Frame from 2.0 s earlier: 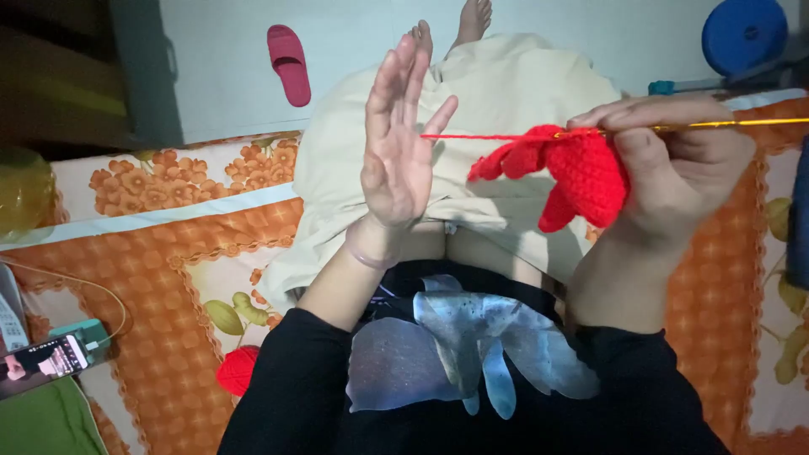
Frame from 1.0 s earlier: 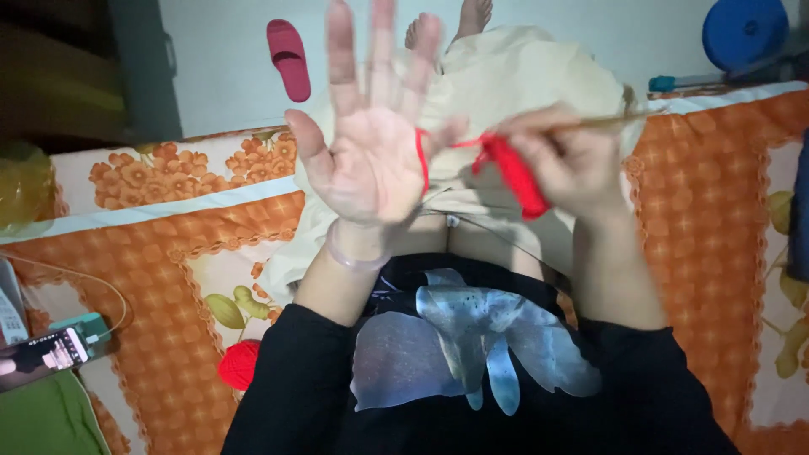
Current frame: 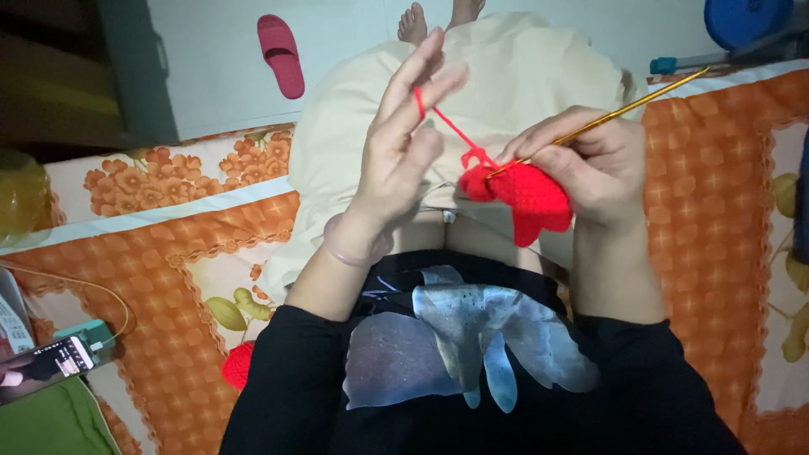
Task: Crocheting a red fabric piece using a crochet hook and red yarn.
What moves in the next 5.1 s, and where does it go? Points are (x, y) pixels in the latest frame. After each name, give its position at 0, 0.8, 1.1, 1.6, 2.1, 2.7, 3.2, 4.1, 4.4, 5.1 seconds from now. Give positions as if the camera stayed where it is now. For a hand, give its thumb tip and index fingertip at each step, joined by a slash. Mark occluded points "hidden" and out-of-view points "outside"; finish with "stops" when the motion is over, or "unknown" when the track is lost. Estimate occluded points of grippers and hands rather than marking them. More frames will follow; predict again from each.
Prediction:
red crocheted piece: (526, 196) (506, 179) (493, 173) (493, 173) (515, 178) (514, 170) (502, 177) (499, 176) (490, 163) (491, 168)
gold crochet hook: (597, 121) (572, 131) (579, 144) (569, 132) (603, 125) (589, 136) (551, 125) (563, 140) (568, 140) (563, 133)
left hand: (438, 124)/(462, 73) (487, 155)/(479, 100) (483, 138)/(471, 106) (482, 147)/(469, 76) (440, 175)/(457, 164) (505, 138)/(476, 79) (491, 137)/(454, 84) (489, 140)/(444, 66) (470, 137)/(454, 83) (464, 138)/(455, 92)
right hand: (538, 148)/(523, 149) (541, 131)/(528, 131) (529, 143)/(522, 133) (537, 131)/(526, 128) (565, 128)/(554, 127) (549, 123)/(541, 120) (536, 115)/(526, 101) (539, 129)/(531, 115) (523, 120)/(517, 108) (528, 122)/(521, 108)

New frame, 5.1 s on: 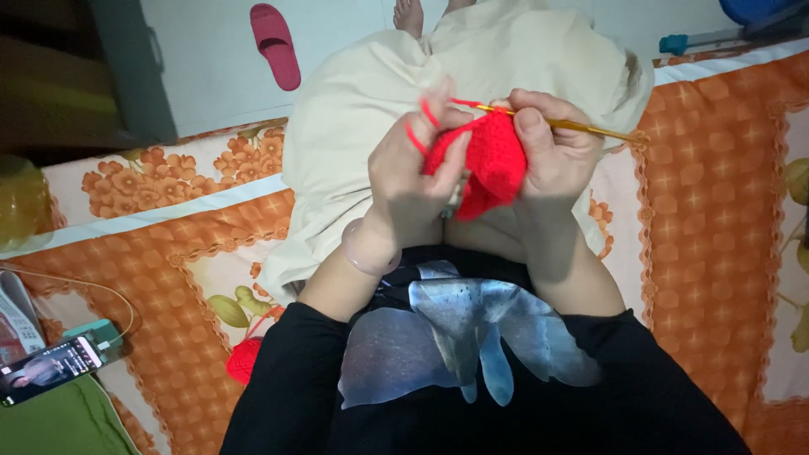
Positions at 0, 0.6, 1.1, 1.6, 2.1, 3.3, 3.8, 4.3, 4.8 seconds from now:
red crocheted piece: (485, 162) (473, 167) (470, 171) (469, 182) (461, 206) (459, 185) (458, 184) (458, 170) (482, 174)
gold crochet hook: (561, 124) (550, 128) (569, 139) (580, 144) (573, 141) (597, 167) (594, 176) (575, 131) (572, 130)
left hand: (457, 131)/(445, 84) (460, 134)/(422, 53) (467, 141)/(427, 54) (468, 156)/(452, 53) (458, 175)/(490, 82) (470, 158)/(476, 71) (465, 159)/(470, 70) (471, 150)/(479, 77) (470, 146)/(459, 70)
right hand: (523, 112)/(516, 98) (511, 123)/(500, 113) (523, 133)/(511, 128) (530, 140)/(517, 145) (533, 150)/(515, 154) (587, 159)/(521, 162) (542, 163)/(515, 166) (536, 140)/(520, 144) (543, 123)/(529, 129)

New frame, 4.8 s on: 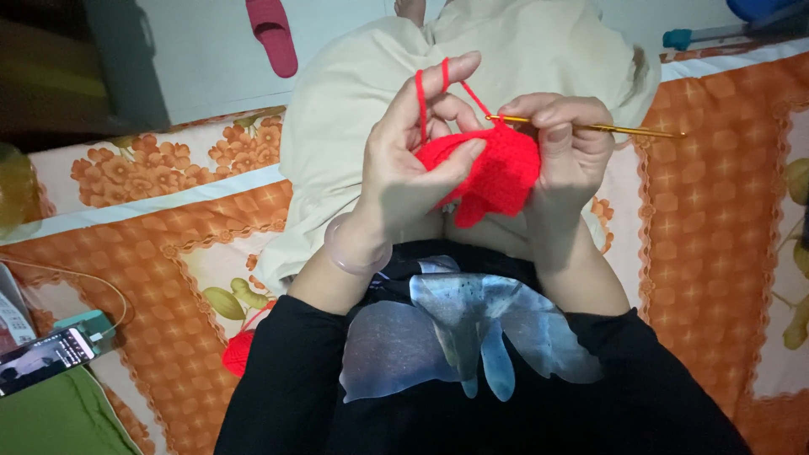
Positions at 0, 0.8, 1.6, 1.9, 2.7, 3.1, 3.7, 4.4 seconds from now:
gold crochet hook: (585, 126) (608, 120) (590, 167) (568, 174) (589, 171) (598, 175) (588, 126) (598, 140)
left hand: (479, 141)/(470, 61) (476, 142)/(466, 60) (465, 124)/(472, 76) (466, 117)/(477, 79) (494, 130)/(469, 51) (478, 124)/(461, 55) (486, 121)/(480, 70) (489, 128)/(486, 72)
right hand: (556, 119)/(540, 125) (563, 121)/(549, 124) (528, 141)/(508, 138) (523, 147)/(497, 141) (555, 146)/(545, 135) (551, 148)/(538, 147) (559, 123)/(541, 124) (561, 126)/(549, 120)

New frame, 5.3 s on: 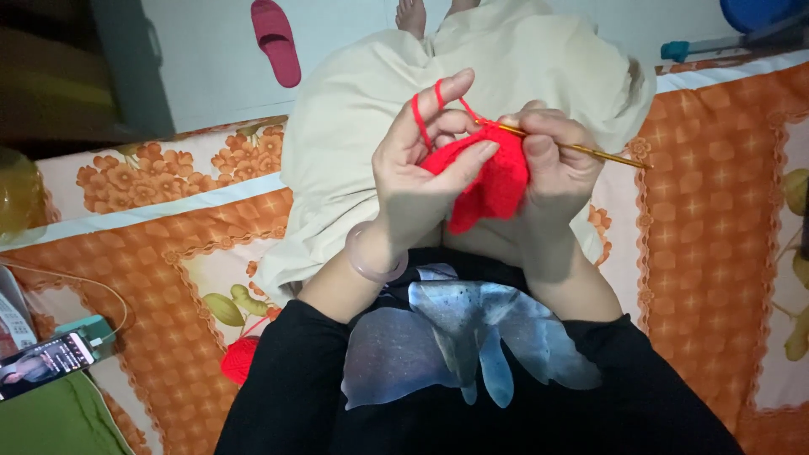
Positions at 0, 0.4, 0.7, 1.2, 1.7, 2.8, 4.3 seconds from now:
red crocheted piece: (487, 174) (488, 175) (482, 198) (474, 210) (469, 208) (482, 174) (497, 172)
gold crochet hook: (564, 144) (592, 155) (604, 145) (595, 144) (615, 178) (557, 148) (580, 122)
left hand: (490, 146)/(461, 78) (486, 152)/(478, 90) (478, 163)/(490, 105) (471, 173)/(504, 119) (466, 175)/(501, 122) (492, 143)/(493, 92) (489, 138)/(472, 61)
right hand: (532, 133)/(523, 125) (549, 144)/(533, 133) (558, 141)/(539, 141) (563, 145)/(539, 147) (560, 165)/(528, 167) (526, 141)/(496, 136) (558, 118)/(526, 123)

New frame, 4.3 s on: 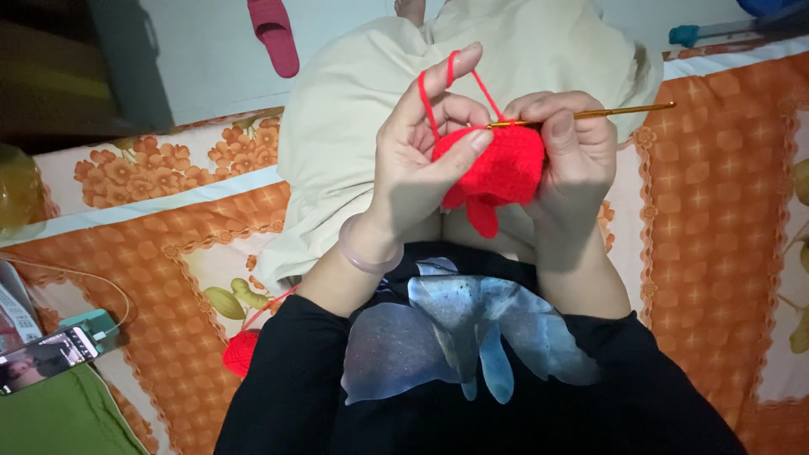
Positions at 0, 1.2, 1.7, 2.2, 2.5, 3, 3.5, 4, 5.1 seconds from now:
red crocheted piece: (496, 168) (487, 171) (486, 170) (489, 167) (487, 162) (497, 174) (480, 162) stops
gold crochet hook: (582, 115) (587, 106) (598, 106) (617, 148) (587, 178) (558, 189) (584, 188) (592, 161) (572, 167)
left hand: (487, 133)/(469, 53) (477, 142)/(477, 65) (477, 138)/(474, 66) (474, 136)/(477, 73) (482, 134)/(465, 65) (496, 136)/(470, 63) (474, 132)/(456, 56) (465, 118)/(449, 70) (477, 125)/(465, 86)
right hand: (558, 111)/(526, 117) (555, 113)/(534, 116) (552, 119)/(537, 121) (540, 136)/(519, 137) (527, 138)/(512, 138) (532, 148)/(523, 132) (543, 154)/(531, 155) (548, 146)/(530, 146) (530, 135)/(545, 148)

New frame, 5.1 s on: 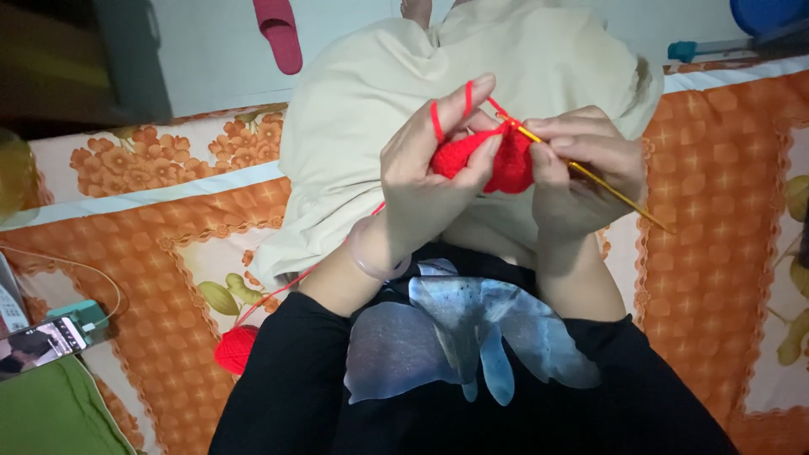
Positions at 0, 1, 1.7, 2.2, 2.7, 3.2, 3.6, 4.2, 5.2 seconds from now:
red crocheted piece: (493, 161) (499, 172) (511, 167) (501, 179) (517, 167) (519, 181) (516, 175) (500, 181) (489, 172)
gold crochet hook: (582, 171) (586, 137) (598, 141) (558, 114) (601, 116) (598, 131) (591, 133) (557, 121) (581, 150)
left hand: (489, 125)/(481, 85) (502, 143)/(487, 72) (498, 128)/(505, 103) (496, 131)/(485, 86) (464, 169)/(487, 152) (429, 144)/(427, 178) (505, 139)/(500, 114) (497, 135)/(479, 78) (491, 144)/(470, 60)
right hand: (541, 137)/(556, 150) (554, 130)/(552, 117) (555, 120)/(557, 109) (554, 108)/(549, 90) (582, 114)/(575, 106) (561, 137)/(555, 129) (562, 126)/(558, 109) (557, 114)/(553, 98) (533, 140)/(531, 128)

